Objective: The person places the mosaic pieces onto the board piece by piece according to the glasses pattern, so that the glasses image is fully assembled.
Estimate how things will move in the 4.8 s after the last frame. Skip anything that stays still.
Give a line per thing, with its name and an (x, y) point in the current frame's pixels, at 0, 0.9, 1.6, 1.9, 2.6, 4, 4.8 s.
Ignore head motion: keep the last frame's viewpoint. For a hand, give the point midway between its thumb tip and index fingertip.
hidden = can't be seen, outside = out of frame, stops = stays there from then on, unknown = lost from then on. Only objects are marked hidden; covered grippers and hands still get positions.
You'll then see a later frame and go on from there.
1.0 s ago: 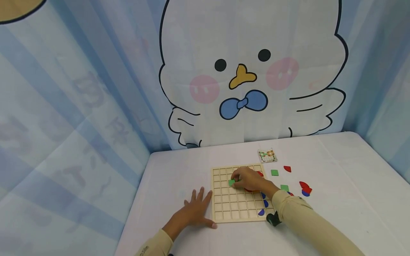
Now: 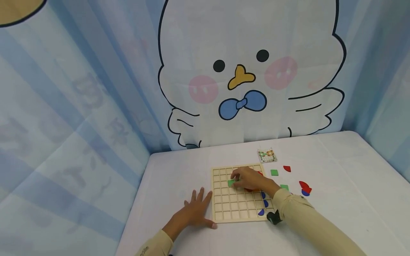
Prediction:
red quarter-circle tile: (287, 169) (287, 169) (287, 168) (287, 169) (278, 169) (240, 175) (234, 174)
right hand: (233, 182) (286, 166) (286, 169) (285, 170) (272, 173) (240, 175) (233, 174)

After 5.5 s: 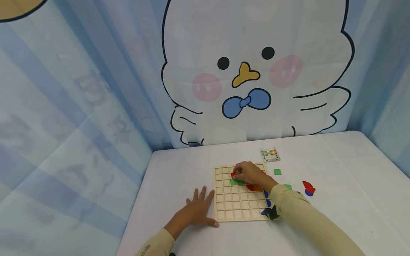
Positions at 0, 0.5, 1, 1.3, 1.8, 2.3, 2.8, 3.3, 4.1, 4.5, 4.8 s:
green square tile: (277, 172) (277, 172) (277, 172) (277, 172) (277, 172) (277, 172) (278, 172) (274, 172) (258, 172) (248, 170) (239, 172)
right hand: (234, 175) (234, 175) (234, 175) (239, 173) (267, 166) (276, 170) (276, 172) (271, 172) (258, 171) (248, 171) (240, 172)

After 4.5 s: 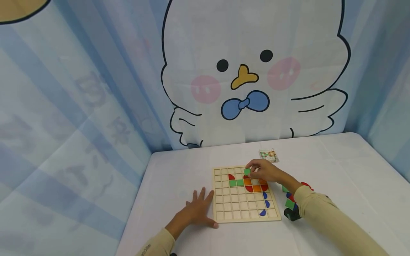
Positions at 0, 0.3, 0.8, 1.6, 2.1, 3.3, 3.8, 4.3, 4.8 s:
green square tile: (247, 171) (238, 173) (230, 174) (224, 177) stops
right hand: (247, 172) (239, 173) (231, 174) (226, 177) (226, 177) (275, 172) (298, 182) (303, 185) (298, 185)

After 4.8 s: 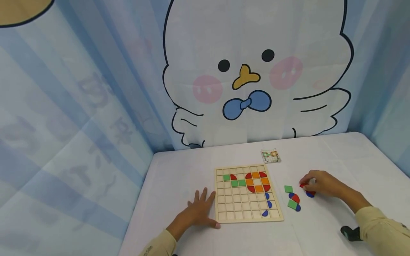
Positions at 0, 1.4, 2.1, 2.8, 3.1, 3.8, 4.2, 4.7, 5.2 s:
red quarter-circle tile: (303, 184) (302, 184) (302, 185) (302, 184) (295, 179) (258, 176) (241, 175) (225, 175) (220, 177)
right hand: (301, 186) (305, 185) (301, 185) (298, 187) (288, 183) (255, 178) (240, 176) (225, 175) (221, 178)

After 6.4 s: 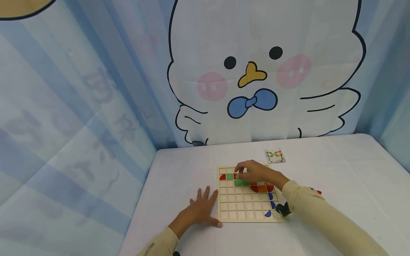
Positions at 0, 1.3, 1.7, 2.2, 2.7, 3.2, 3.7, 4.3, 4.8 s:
green square tile: hidden (292, 189) (292, 189) (292, 189) (287, 186) (278, 187) (262, 189) (244, 189) (233, 184)
right hand: (237, 174) (290, 190) (288, 190) (289, 191) (282, 186) (273, 186) (259, 189) (242, 190) (231, 185)

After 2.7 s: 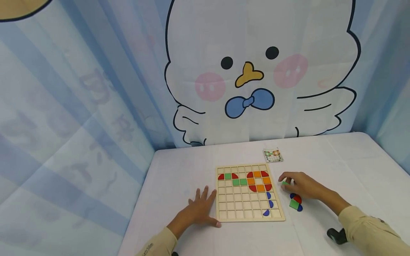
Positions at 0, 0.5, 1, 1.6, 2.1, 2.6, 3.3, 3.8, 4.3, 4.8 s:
green square tile: (285, 185) (276, 186) (260, 188) (242, 189) (231, 183) (223, 182) stops
right hand: (279, 185) (270, 185) (257, 188) (240, 190) (230, 185) (222, 184) (222, 183) (222, 182) (238, 179) (285, 180)

